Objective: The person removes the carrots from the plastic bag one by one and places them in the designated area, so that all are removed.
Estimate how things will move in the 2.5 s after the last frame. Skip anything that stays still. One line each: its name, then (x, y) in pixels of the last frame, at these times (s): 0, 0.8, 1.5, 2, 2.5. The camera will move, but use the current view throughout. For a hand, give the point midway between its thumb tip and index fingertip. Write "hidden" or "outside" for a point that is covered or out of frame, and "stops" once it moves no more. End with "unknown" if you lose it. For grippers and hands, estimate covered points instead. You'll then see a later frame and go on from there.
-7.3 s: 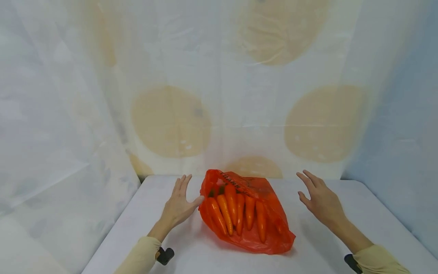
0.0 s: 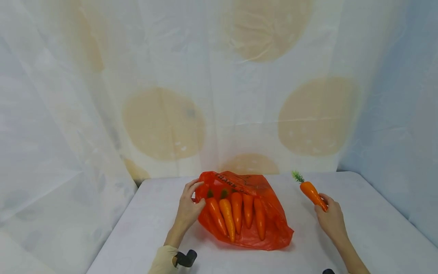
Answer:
orange carrot with green top: (313, 195) (314, 208) (311, 209) (318, 218) (318, 218)
right hand: (320, 200) (325, 212) (319, 212) (291, 192) (257, 192)

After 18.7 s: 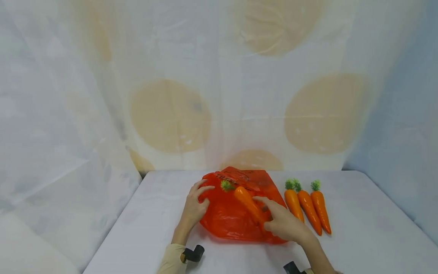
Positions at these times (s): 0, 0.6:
orange carrot with green top: (249, 203) (260, 193)
right hand: (260, 212) (271, 204)

